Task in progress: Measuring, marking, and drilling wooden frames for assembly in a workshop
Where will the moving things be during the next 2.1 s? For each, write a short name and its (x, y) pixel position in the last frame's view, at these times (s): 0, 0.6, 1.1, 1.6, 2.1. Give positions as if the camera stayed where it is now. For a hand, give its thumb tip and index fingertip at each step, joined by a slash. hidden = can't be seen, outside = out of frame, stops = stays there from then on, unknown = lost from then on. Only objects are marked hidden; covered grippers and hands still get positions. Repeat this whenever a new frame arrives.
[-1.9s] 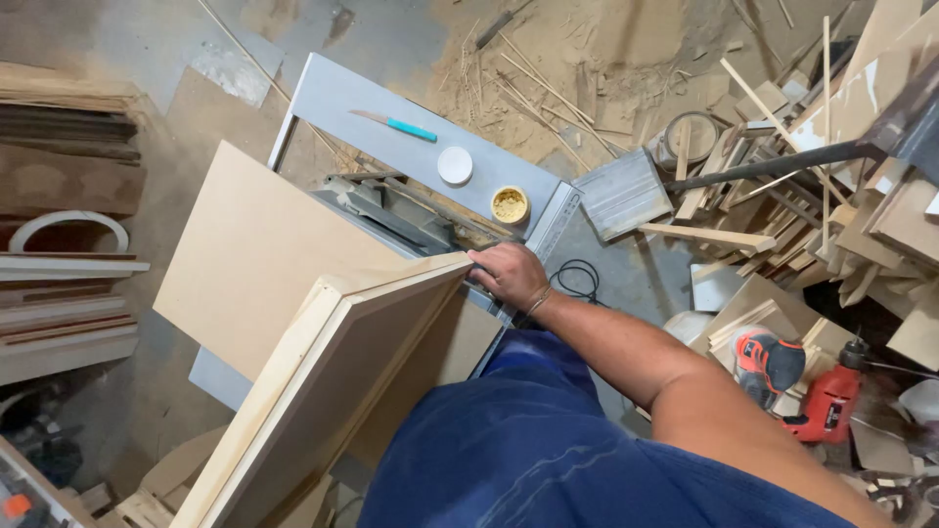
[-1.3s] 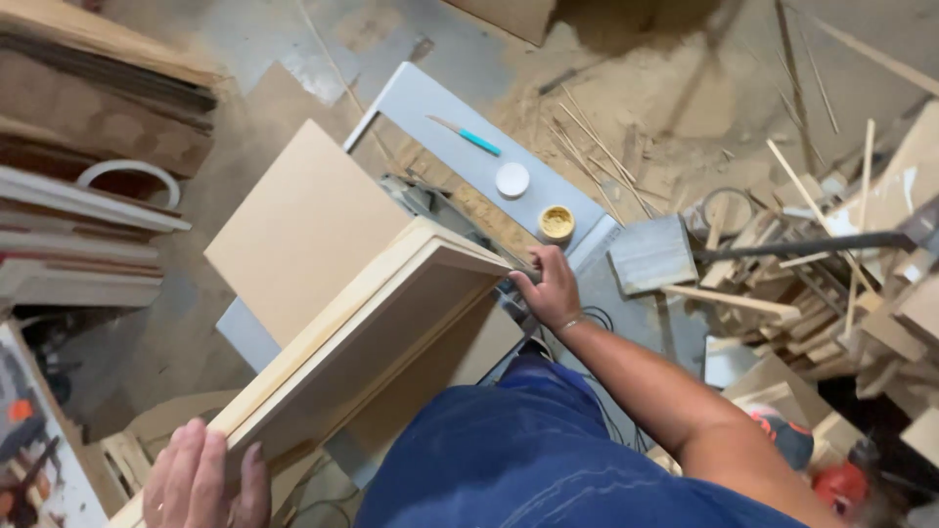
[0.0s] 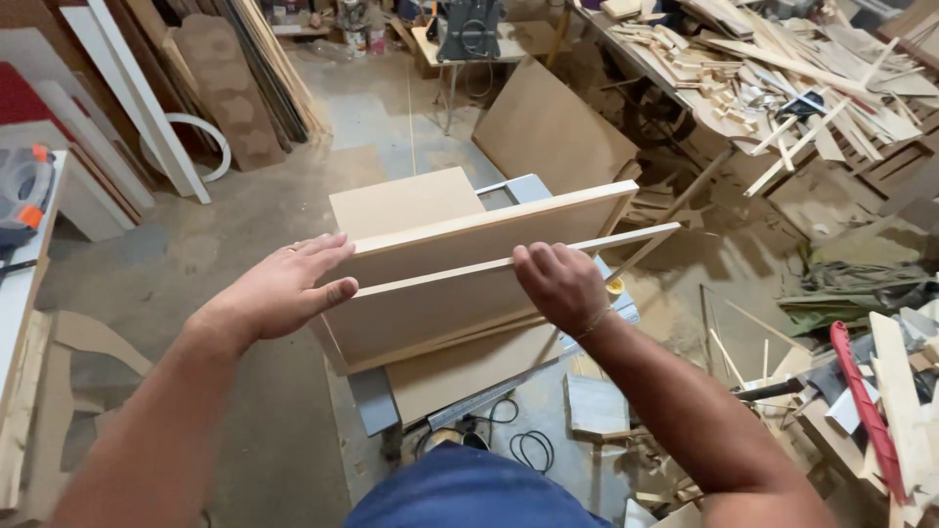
wooden tray with white panel: (469, 279) (450, 284) (455, 262) (468, 263) (472, 249)
thin open wooden frame: (491, 308) (659, 225) (528, 304) (462, 281) (480, 286)
left hand: (357, 284)/(354, 247) (327, 287)/(355, 251) (300, 309)/(353, 263) (355, 322)/(349, 292) (361, 303)/(339, 297)
right hand: (522, 262)/(523, 254) (732, 286)/(734, 294) (523, 336)/(523, 343) (461, 338)/(461, 347) (557, 282)/(580, 279)

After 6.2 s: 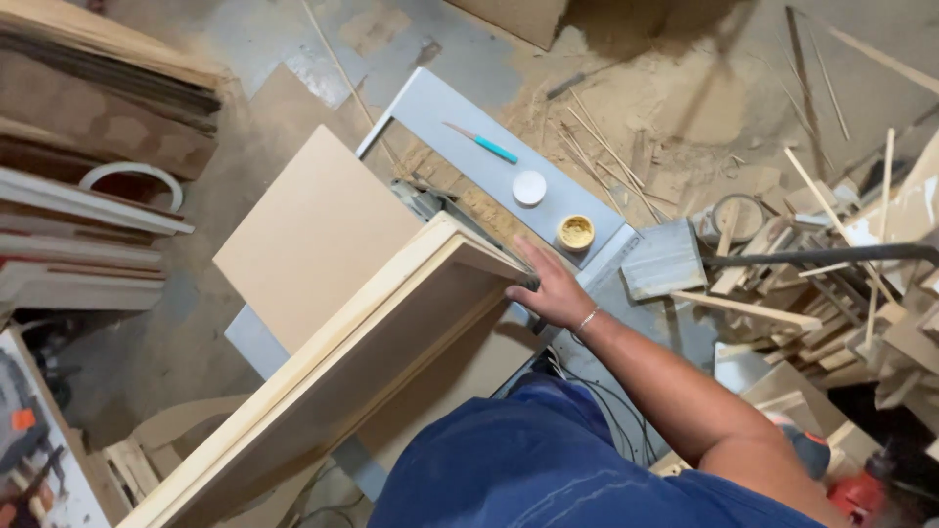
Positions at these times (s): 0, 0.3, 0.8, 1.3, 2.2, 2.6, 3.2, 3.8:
wooden tray with white panel: (337, 381) (324, 389) (282, 444) (267, 461) (259, 473) (249, 486) (285, 459) (334, 408)
thin open wooden frame: (348, 392) (333, 397) (291, 452) (274, 468) (267, 479) (257, 492) (293, 466) (346, 417)
right hand: (502, 293)/(514, 234) (491, 300)/(498, 205) (482, 236)/(470, 201) (493, 239)/(489, 218) (468, 267)/(469, 244) (461, 276)/(459, 260) (510, 302)/(522, 270) (547, 426)/(547, 430)

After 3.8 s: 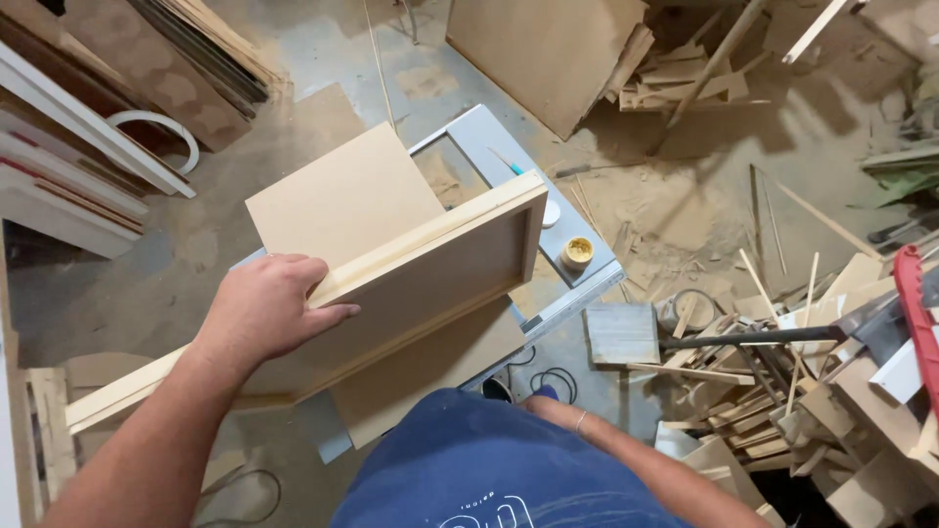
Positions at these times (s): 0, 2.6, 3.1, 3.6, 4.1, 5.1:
wooden tray with white panel: (374, 308) hidden (204, 299) (284, 257) (318, 244) (327, 243)
thin open wooden frame: (381, 318) hidden (191, 297) (272, 254) (311, 243) (316, 240)
short pine plank: hidden (369, 303) (420, 324) (441, 339) (442, 339) (405, 319)
right hand: (516, 424)/(515, 431) (414, 339)/(399, 306) (427, 340)/(403, 303) (474, 330)/(449, 312) (471, 349)/(438, 316) (440, 209)/(455, 197)

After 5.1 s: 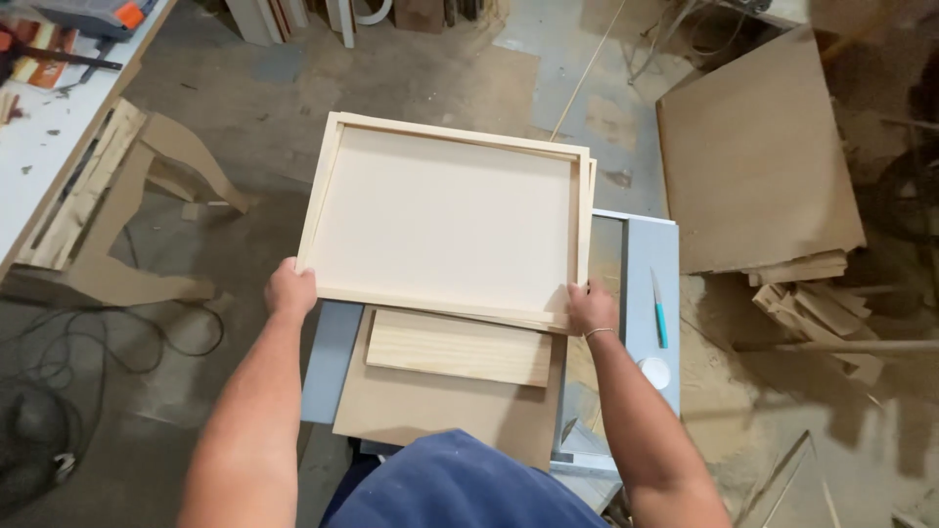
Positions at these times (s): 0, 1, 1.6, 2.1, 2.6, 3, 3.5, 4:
thin open wooden frame: (445, 219) (456, 205) (466, 187) (427, 336) (394, 438) (383, 460) (394, 437) (414, 427)
left hand: (313, 270)/(300, 262) (324, 259)/(312, 253) (306, 236)/(302, 223) (223, 270)/(262, 267) (244, 339)/(259, 316) (263, 372)/(267, 343) (268, 373)/(274, 359) (266, 371)/(273, 360)
right hand: (566, 285)/(584, 282) (581, 272)/(590, 282) (606, 267)/(614, 262) (659, 316)/(621, 303) (619, 448)/(604, 413) (550, 501)/(574, 464) (531, 445)/(557, 429) (486, 386)/(509, 371)

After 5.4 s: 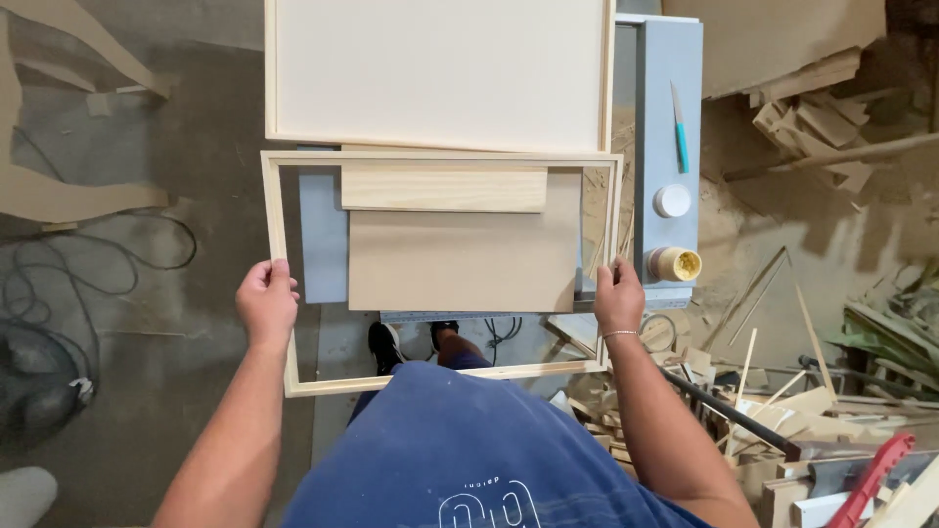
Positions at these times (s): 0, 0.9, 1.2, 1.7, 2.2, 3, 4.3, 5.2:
thin open wooden frame: (443, 271) (432, 37) (433, 40) (465, 27) outside stops
left hand: (278, 262)/(284, 265) (276, 68)/(266, 51) (286, 95)/(251, 77) (280, 146)/(270, 135) (40, 357)/(69, 392) outside outside outside
right hand: (600, 268)/(614, 258) (620, 64)/(615, 58) (606, 89)/(623, 72) (595, 134)/(629, 115) (430, 243)/(438, 215) outside outside outside

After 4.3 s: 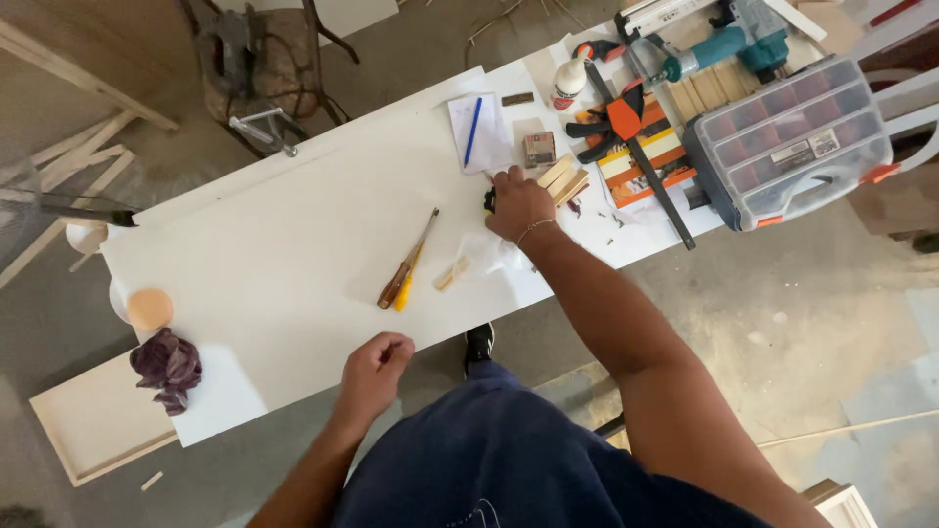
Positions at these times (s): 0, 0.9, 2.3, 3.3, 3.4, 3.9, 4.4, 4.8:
black and yellow tape measure: (493, 199) (402, 441) outside outside outside outside outside outside
left hand: (407, 343)/(412, 343) (405, 420)/(410, 425) outside outside outside outside outside outside
right hand: (490, 217)/(503, 190) (501, 182)/(496, 178) outside outside outside outside outside outside

